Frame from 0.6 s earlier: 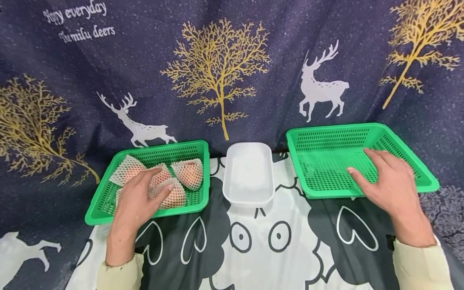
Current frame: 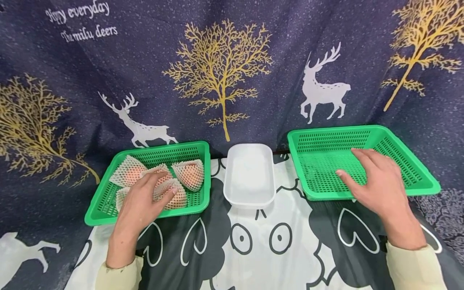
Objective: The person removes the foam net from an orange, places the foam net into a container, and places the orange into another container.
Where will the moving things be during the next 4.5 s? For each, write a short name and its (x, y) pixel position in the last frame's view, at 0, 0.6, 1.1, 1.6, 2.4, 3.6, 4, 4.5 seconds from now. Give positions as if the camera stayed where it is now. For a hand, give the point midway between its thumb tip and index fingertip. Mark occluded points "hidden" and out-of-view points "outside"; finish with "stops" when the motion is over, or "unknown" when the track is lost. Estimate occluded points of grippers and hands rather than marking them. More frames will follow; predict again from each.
right hand: (346, 161) (313, 163) (285, 168) (263, 176) (218, 195) (196, 208) stops

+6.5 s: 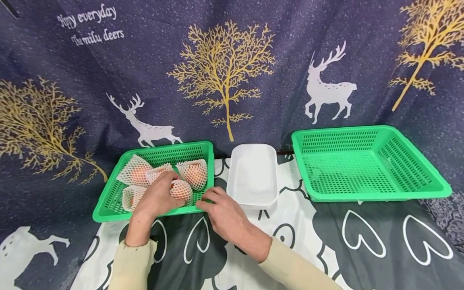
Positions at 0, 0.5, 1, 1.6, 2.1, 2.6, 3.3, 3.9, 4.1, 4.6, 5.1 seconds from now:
orange: (178, 192) (181, 189) (183, 185) (186, 182) (189, 177) (193, 175) (204, 176) (215, 179) (217, 180) (223, 182) (228, 183)
white foam net: (180, 191) (182, 189) (185, 186) (187, 182) (189, 178) (193, 177) (200, 177) (210, 182) (211, 183) (216, 186) (220, 188)
left hand: (181, 190) (183, 187) (185, 182) (187, 178) (189, 175) (193, 173) (200, 172) (211, 174) (213, 175) (219, 179) (223, 182)
right hand: (200, 206) (201, 207) (201, 207) (201, 208) (201, 208) (206, 208) (227, 181) (233, 181) (232, 182) (227, 188) (222, 190)

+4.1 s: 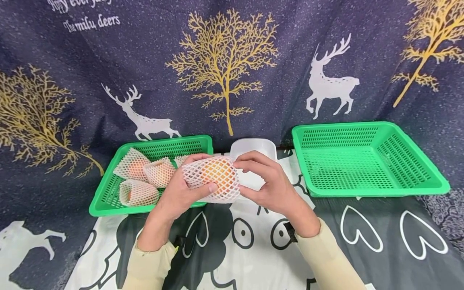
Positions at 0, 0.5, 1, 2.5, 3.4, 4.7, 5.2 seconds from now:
orange: (218, 176) (223, 178) (228, 179) (239, 178) (253, 170) (298, 145) (312, 137)
white foam net: (212, 179) (217, 182) (220, 183) (222, 181) (230, 179) (253, 178) (255, 183)
left hand: (213, 171) (219, 175) (223, 178) (217, 174) (219, 176) (242, 180) (245, 182)
right hand: (233, 178) (228, 184) (223, 186) (233, 182) (249, 172) (295, 145) (308, 137)

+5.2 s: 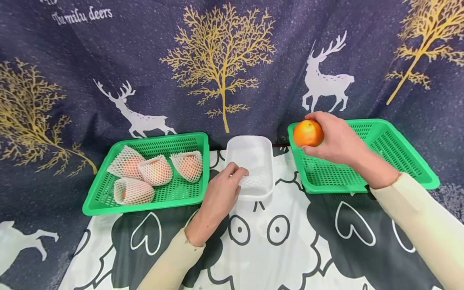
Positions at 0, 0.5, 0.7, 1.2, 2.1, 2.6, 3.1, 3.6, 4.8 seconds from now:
orange: (308, 135) (308, 136) (308, 136) (306, 141) (305, 144) stops
white foam net: (252, 180) (254, 183) (254, 184) (254, 186) (256, 186) (259, 187) (256, 185) (255, 184) (249, 176)
left hand: (241, 179) (244, 181) (244, 183) (250, 187) (248, 184) (250, 190) (251, 187) (249, 186) (237, 183)
right hand: (304, 134) (305, 136) (305, 136) (305, 142) (305, 146) (305, 147) (304, 147) (304, 147) (299, 135)

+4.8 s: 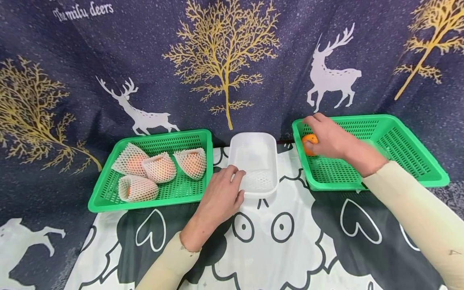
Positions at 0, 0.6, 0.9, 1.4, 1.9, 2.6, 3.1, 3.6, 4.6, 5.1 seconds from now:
left hand: (241, 181) (231, 179) (221, 174) (210, 169) (198, 162) (196, 153) (195, 151) (197, 157) (198, 160) (198, 161)
right hand: (304, 132) (275, 150) (262, 161) (238, 173) (219, 182) (205, 193) (202, 199) stops

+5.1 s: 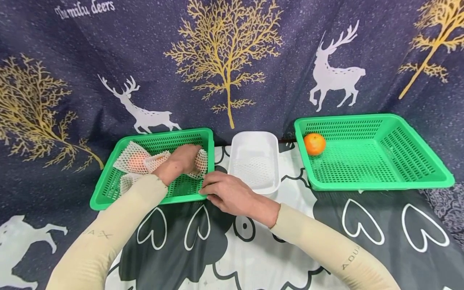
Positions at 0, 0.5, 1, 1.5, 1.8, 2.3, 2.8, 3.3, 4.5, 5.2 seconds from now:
orange in white foam net: (198, 163) (199, 163) (197, 163) (195, 160) (196, 159) (197, 157) (199, 156) (204, 156) (209, 167) (216, 177)
left hand: (199, 160) (200, 161) (198, 161) (197, 156) (199, 157) (198, 155) (202, 152) (208, 151) (218, 162) (225, 171)
right hand: (202, 196) (203, 196) (202, 197) (203, 196) (203, 196) (203, 196) (202, 197) (202, 197) (205, 196) (217, 189)

